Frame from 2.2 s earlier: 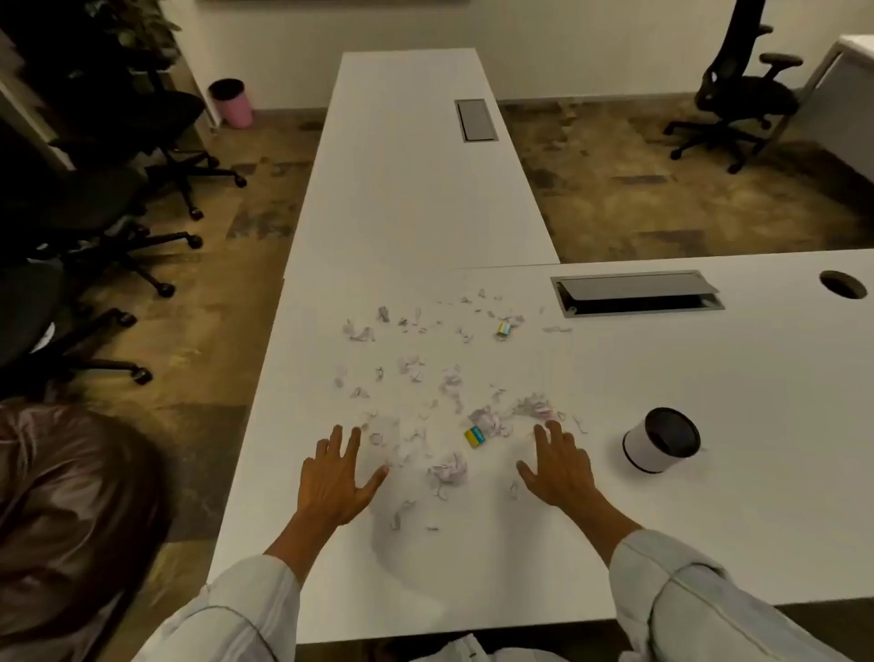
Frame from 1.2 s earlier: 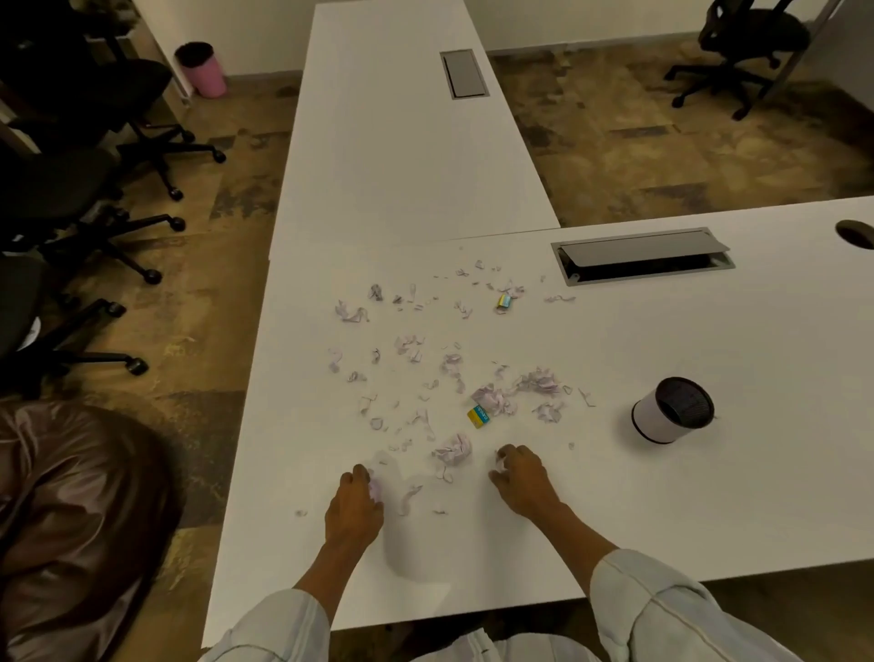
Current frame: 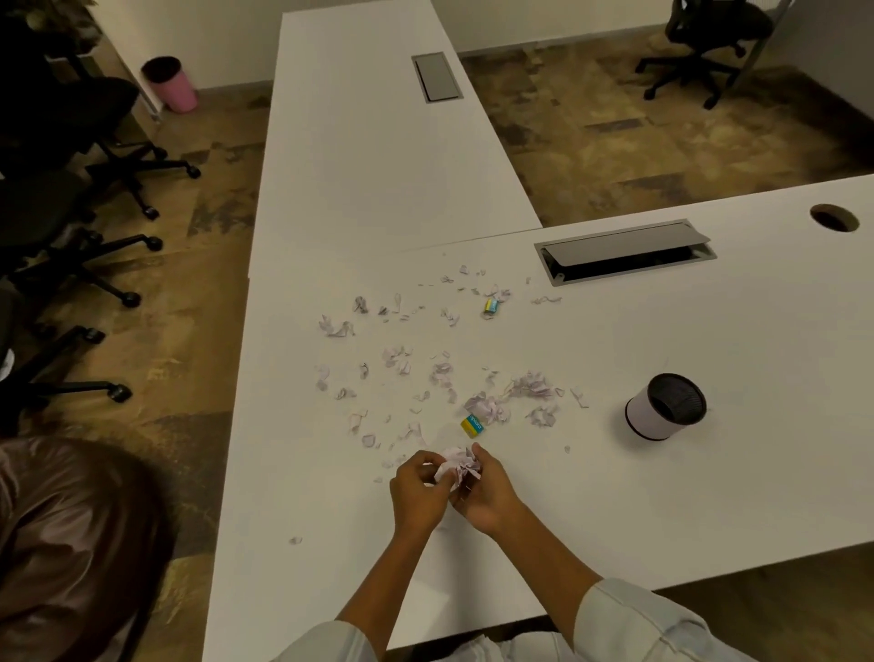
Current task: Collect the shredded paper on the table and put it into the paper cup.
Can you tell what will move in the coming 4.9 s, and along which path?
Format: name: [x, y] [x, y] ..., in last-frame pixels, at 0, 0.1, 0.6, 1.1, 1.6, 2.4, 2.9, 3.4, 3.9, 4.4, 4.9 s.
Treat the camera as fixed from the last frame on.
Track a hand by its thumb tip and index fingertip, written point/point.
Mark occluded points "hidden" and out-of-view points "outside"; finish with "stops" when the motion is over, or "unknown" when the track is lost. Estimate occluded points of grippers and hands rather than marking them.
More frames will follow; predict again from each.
wad of shredded paper: [459, 467] [460, 464] [505, 445] [676, 381] [670, 395] [670, 395] [670, 395] hidden hidden hidden hidden
crumpled piece of white paper: [486, 408] [486, 408] [486, 408] [486, 408] [486, 408] [492, 390] [484, 387] [650, 348] [669, 385] [673, 387] [677, 389]
left hand: [456, 471]/[449, 465] [458, 466]/[452, 462] [479, 478]/[450, 445] [466, 523]/[428, 470] [463, 537]/[433, 478] [438, 483]/[404, 432] [424, 477]/[389, 432] [441, 475]/[403, 432] [457, 480]/[415, 437] [478, 463]/[444, 420] [488, 424]/[481, 410]
right hand: [470, 447]/[451, 453] [470, 441]/[450, 447] [511, 426]/[494, 432] [690, 363]/[674, 374] [677, 365]/[696, 364] [477, 406]/[502, 368] [486, 385]/[489, 386] [667, 344]/[667, 348] [686, 389]/[692, 382] [632, 384]/[633, 373] [541, 421]/[546, 413]

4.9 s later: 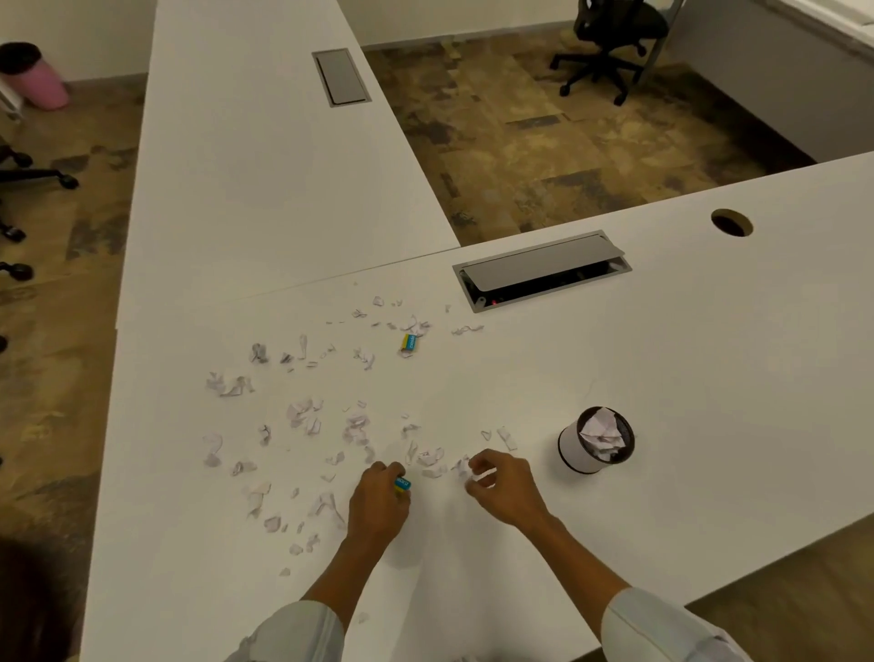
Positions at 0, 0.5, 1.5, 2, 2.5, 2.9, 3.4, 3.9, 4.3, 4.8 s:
blue and yellow wrapper: [402, 485] [495, 426] [482, 407] [536, 436] [621, 433] [610, 441] [618, 448] stops
blue and yellow wrapper: [408, 343] [408, 343] [445, 372] [551, 431] [623, 429] [621, 435] [614, 435] stops
small clump of paper shreds: [444, 464] [444, 464] [444, 464] [444, 464] [444, 464] [444, 464] [449, 466] [406, 480] [363, 547] [381, 533]
left hand: [408, 488]/[401, 470] [467, 432]/[448, 395] [453, 384]/[442, 353] [496, 465]/[469, 411] [411, 516]/[376, 463] [384, 598]/[353, 526] [373, 579]/[355, 539] [347, 621]/[292, 521] [359, 606]/[354, 559] [370, 599]/[357, 570]
right hand: [465, 482]/[470, 470] [491, 426]/[486, 422] [481, 403]/[473, 402] [540, 428]/[540, 421] [612, 429]/[613, 423] [608, 432]/[629, 419] [482, 463]/[500, 429] [382, 498]/[414, 444] [361, 566]/[357, 516] [393, 539]/[383, 527]

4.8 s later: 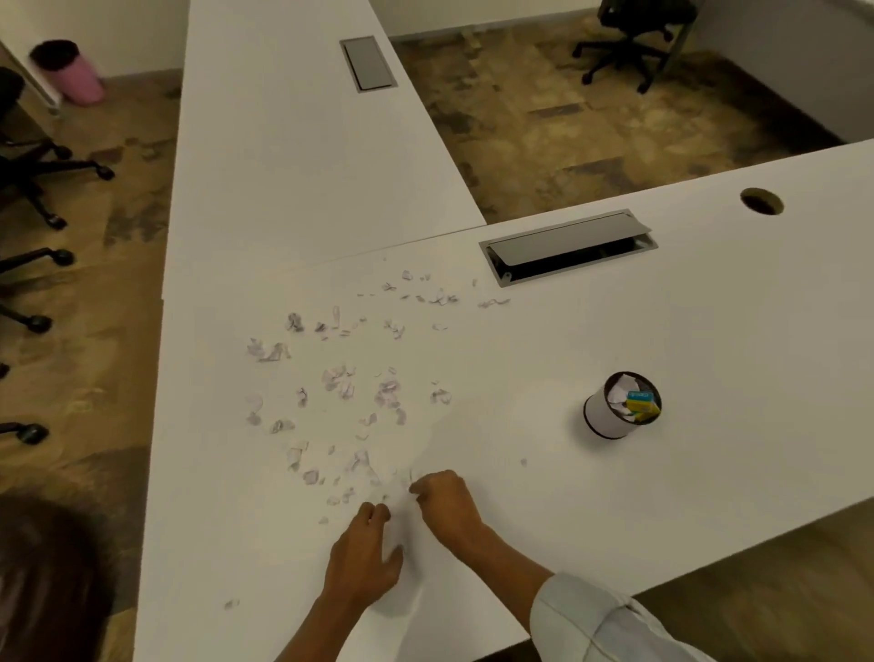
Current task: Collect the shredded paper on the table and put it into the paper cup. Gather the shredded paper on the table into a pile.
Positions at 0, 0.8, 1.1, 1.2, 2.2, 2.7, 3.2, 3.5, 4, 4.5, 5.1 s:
small clump of paper shreds: [414, 487] [616, 383] [624, 394] stops
left hand: [405, 545]/[392, 520] [427, 506]/[435, 506] [548, 423]/[556, 420] [586, 402]/[592, 399] [568, 422]/[561, 396] [571, 422]/[576, 404] [583, 383]/[589, 380] [647, 399]/[645, 374] [585, 414]/[575, 374] [409, 524]/[368, 466] [327, 580]/[263, 546]
right hand: [425, 492]/[415, 482] [625, 384]/[616, 381] [650, 405]/[643, 377] [678, 405]/[678, 380] [669, 407]/[656, 404] [627, 393]/[619, 387] [671, 393]/[670, 388] [654, 390]/[654, 386] [661, 387]/[654, 383] [535, 464]/[538, 446] [415, 482]/[412, 469]

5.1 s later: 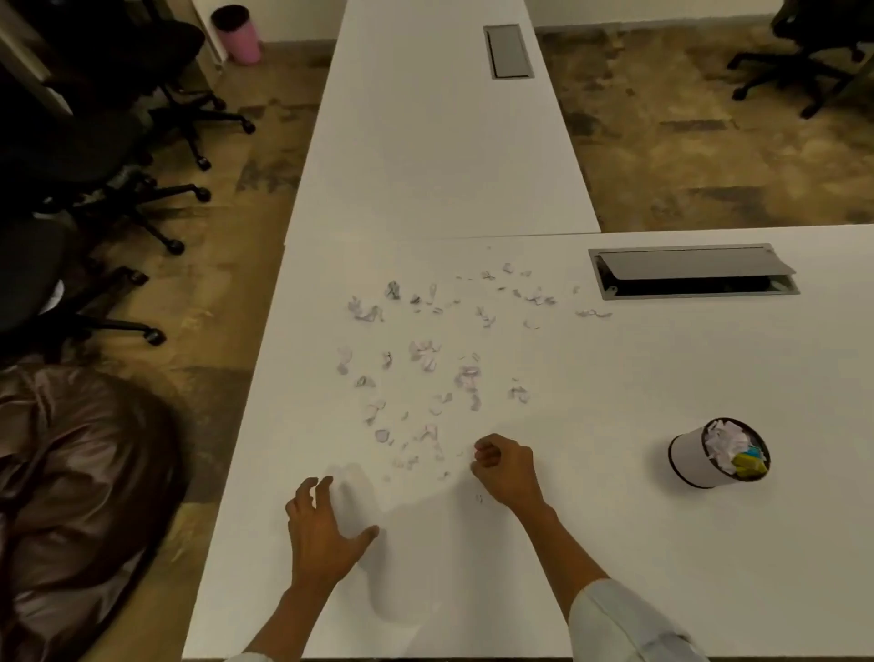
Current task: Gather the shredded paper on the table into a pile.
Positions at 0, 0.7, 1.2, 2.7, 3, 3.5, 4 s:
left hand: [380, 533]/[330, 484] [400, 472]/[375, 461] [340, 378]/[318, 380] [344, 302]/[376, 342] [348, 302]/[367, 328] [357, 285]/[345, 300] [391, 278]/[393, 302]
right hand: [479, 469]/[478, 455] [433, 459]/[452, 448] [571, 417]/[573, 401] [573, 334]/[570, 315] [517, 340]/[501, 323] [560, 308]/[571, 285] [478, 335]/[468, 314]

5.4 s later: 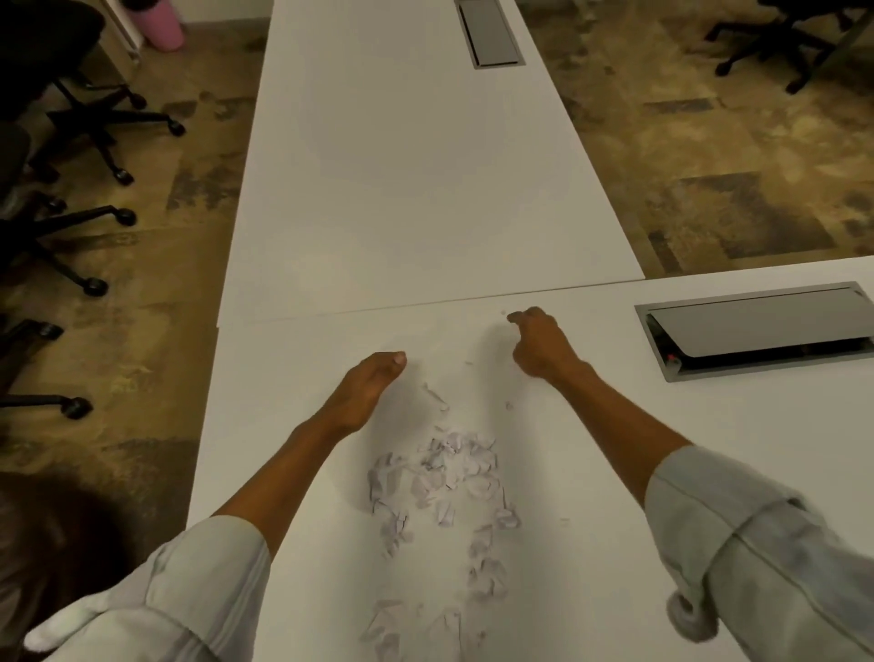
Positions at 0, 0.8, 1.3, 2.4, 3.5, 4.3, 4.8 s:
shredded white paper scraps: [444, 493] [444, 528] [438, 528] [441, 583] [457, 647] [445, 628] [455, 619]
left hand: [400, 354]/[407, 355] [451, 452]/[447, 432] [373, 450]/[368, 492] [426, 518]/[443, 518] outside/[374, 598] outside/[389, 580] outside/[438, 552]
right hand: [527, 346]/[515, 315] [472, 471]/[448, 431] [548, 393]/[545, 365] [468, 521]/[444, 501] [520, 658]/[520, 569] outside/[508, 578] outside/[459, 547]

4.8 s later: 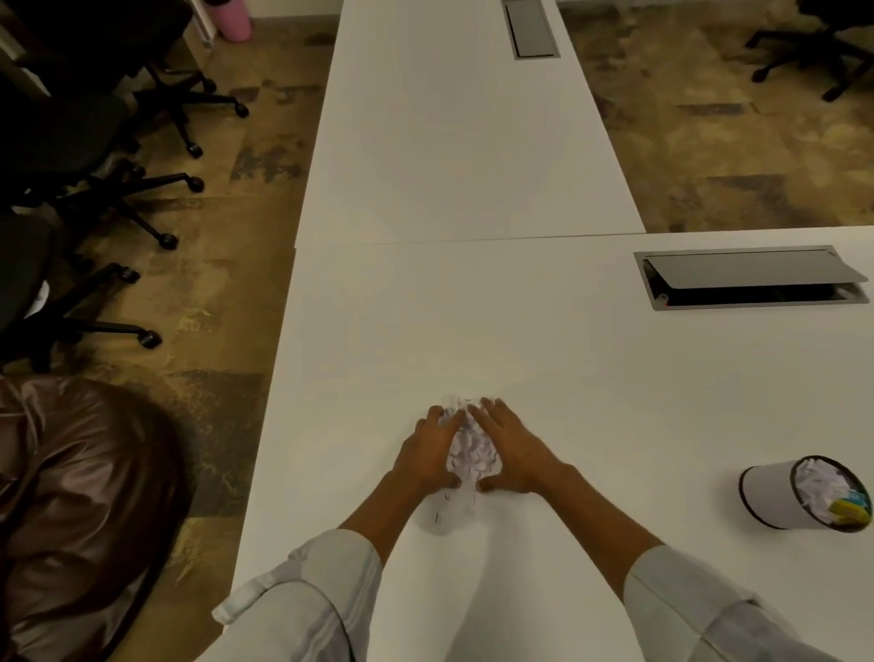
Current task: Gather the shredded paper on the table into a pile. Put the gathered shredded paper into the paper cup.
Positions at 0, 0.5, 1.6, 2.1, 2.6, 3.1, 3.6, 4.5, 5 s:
shredded white paper scraps: [470, 448] [468, 458] [796, 477] [853, 488] [859, 485] [807, 482] [840, 492] stops
left hand: [466, 484]/[460, 408] [455, 461]/[461, 461] [747, 482]/[732, 480] [833, 497]/[813, 487] [853, 499]/[835, 465] [824, 474]/[820, 455] [824, 442]/[813, 457] [742, 526]/[732, 508] [732, 488]/[739, 498]
right hand: [474, 486]/[476, 404] [496, 465]/[477, 446] [834, 492]/[836, 506] [873, 500]/[864, 485] outside [825, 498]/[815, 492] [871, 495]/outside [867, 652]/[846, 591] outside

